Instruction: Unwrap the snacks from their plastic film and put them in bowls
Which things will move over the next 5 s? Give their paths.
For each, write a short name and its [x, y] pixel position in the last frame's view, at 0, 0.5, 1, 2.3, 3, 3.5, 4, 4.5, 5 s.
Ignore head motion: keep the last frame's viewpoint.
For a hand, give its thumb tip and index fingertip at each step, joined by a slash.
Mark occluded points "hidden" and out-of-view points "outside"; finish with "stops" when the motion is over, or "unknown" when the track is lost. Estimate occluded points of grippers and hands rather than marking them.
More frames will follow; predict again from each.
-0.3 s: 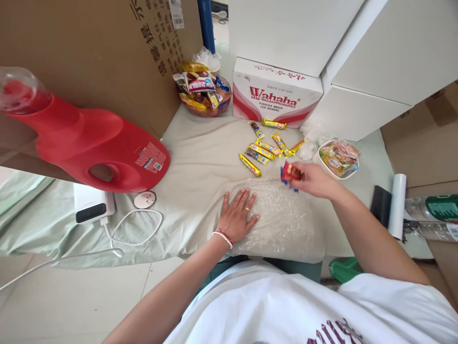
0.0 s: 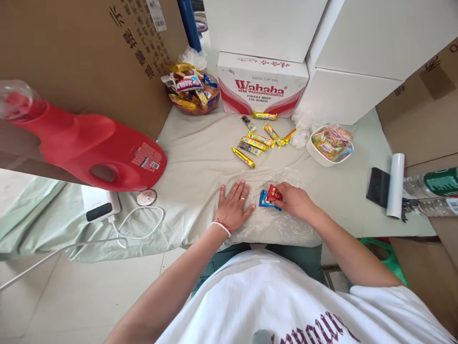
clear plastic film sheet: [272, 210] [272, 210] [272, 210] [269, 202] [266, 201] [264, 203] [256, 191] [266, 193] [274, 192]
left hand: [254, 204]/[250, 185] [254, 204]/[250, 184] [235, 202]/[245, 191] [248, 211]/[256, 206] [248, 215]/[258, 207] [245, 217]/[255, 211] [229, 183]/[227, 188] [269, 205]/[276, 196] [268, 204]/[274, 198]
right hand: [274, 200]/[274, 192] [271, 203]/[270, 196] [279, 213]/[274, 199] [286, 191]/[281, 192] [280, 189]/[278, 191] [277, 189]/[274, 191] [273, 191]/[269, 193] [275, 193]/[271, 195] [278, 178]/[276, 178]

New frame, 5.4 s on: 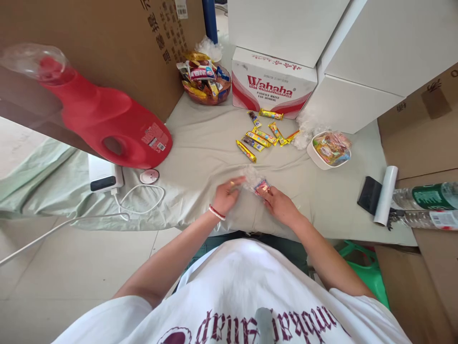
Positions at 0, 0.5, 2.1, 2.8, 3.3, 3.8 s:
red and blue snack packets: [261, 187] [261, 189] [272, 185] [385, 137] [334, 142] [337, 141]
clear plastic film sheet: [257, 183] [260, 187] [273, 185] [386, 137] [334, 142] [337, 141]
left hand: [238, 187]/[245, 182] [257, 190]/[259, 187] [235, 206]/[236, 195] [215, 202]/[220, 200] [218, 206]/[226, 201] [216, 207]/[224, 206]
right hand: [264, 202]/[256, 191] [261, 199]/[252, 195] [280, 183]/[275, 177] [409, 128]/[392, 124] [342, 130]/[339, 126] [294, 140]/[297, 141]

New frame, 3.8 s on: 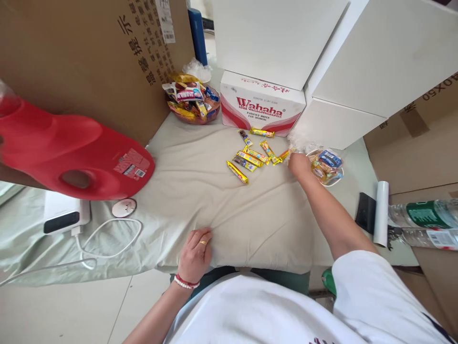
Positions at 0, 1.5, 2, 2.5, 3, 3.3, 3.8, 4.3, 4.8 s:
clear plastic film sheet: [292, 155] [256, 219] [247, 214] [249, 208] [245, 216] [250, 216] [250, 214] [250, 222] [250, 222]
left hand: [205, 241]/[214, 239] [224, 206]/[226, 214] [224, 222]/[225, 223] [243, 211]/[241, 213] unknown
right hand: [288, 158]/[290, 160] [296, 213]/[293, 214] [261, 209]/[263, 213] [251, 204]/[255, 209] [276, 203]/[277, 207] [275, 205]/[275, 207] [264, 245]/[256, 231] [270, 173]/[267, 168] [250, 163]/[255, 156]

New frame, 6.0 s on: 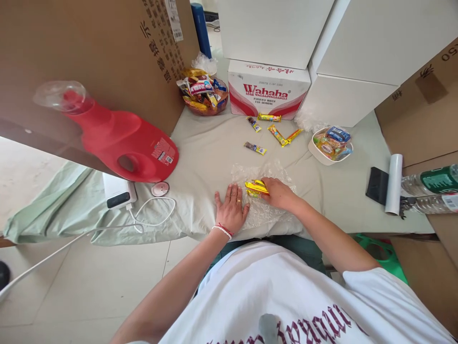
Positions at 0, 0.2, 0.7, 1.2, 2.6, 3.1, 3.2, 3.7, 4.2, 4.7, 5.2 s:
clear plastic film sheet: [265, 199] [265, 199] [265, 199] [265, 199] [259, 183] [256, 182] [255, 183] [263, 187] [270, 188] stops
left hand: [248, 203]/[242, 188] [248, 204]/[242, 188] [248, 203]/[242, 187] [247, 203]/[241, 186] [233, 188]/[234, 191] [237, 185]/[233, 179] [236, 184]/[231, 174] [237, 184]/[238, 183] [263, 200]/[269, 188] stops
right hand: [261, 195]/[262, 186] [264, 199]/[260, 189] [272, 194]/[266, 190] [269, 196]/[258, 183] [287, 184]/[283, 186] [259, 175]/[257, 168] [259, 177]/[254, 175] [264, 197]/[253, 195] [286, 190]/[282, 185] [286, 171]/[286, 172] [284, 185]/[286, 187]

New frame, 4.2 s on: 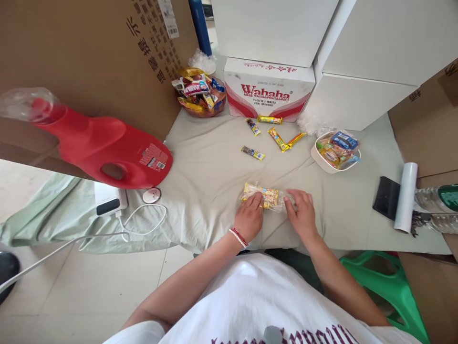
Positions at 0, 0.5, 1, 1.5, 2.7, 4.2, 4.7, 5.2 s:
clear plastic film sheet: [266, 198] [268, 197] [265, 196] [257, 191] [355, 153] [340, 144] [339, 145] [344, 144]
bunch of yellow snack bars: [261, 197] [261, 196] [259, 195] [256, 191] [355, 153] [339, 144] [339, 145] [344, 144]
small white bowl of snacks: [336, 152] [336, 152] [336, 152] [336, 152] [336, 152] [326, 144] stops
left hand: [258, 210]/[265, 197] [258, 209]/[266, 197] [259, 209]/[267, 198] [243, 207]/[255, 201] [218, 213]/[220, 208] [322, 139]/[316, 133] [327, 137]/[325, 128] [248, 183]/[251, 181]
right hand: [283, 201]/[280, 194] [284, 181]/[284, 181] [281, 195]/[283, 198] [257, 207]/[250, 191] [357, 151]/[365, 153] [343, 146]/[341, 150] [341, 148]/[338, 150] [336, 162]/[333, 160]

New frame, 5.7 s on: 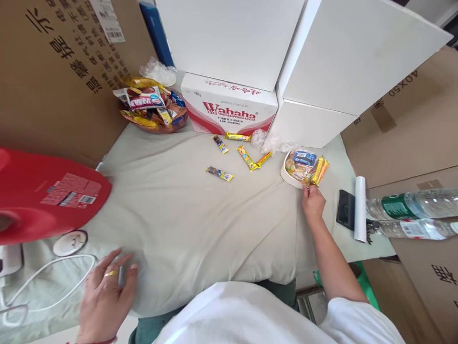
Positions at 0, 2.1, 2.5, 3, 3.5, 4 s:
large bowl of assorted snacks: [152, 108] [152, 108] [152, 108] [158, 109] [156, 133] [207, 179]
crumpled plastic film wad: [270, 142] [270, 142] [270, 142] [280, 154] [303, 186] [288, 177]
yellow and orange snack bar: [263, 160] [263, 160] [263, 160] [267, 173] [278, 182] [272, 181]
right hand: [305, 187]/[306, 189] [348, 131]/[337, 133] [290, 142]/[295, 135] [278, 164]/[280, 171] [297, 194]/[299, 192] [285, 181]/[289, 179]

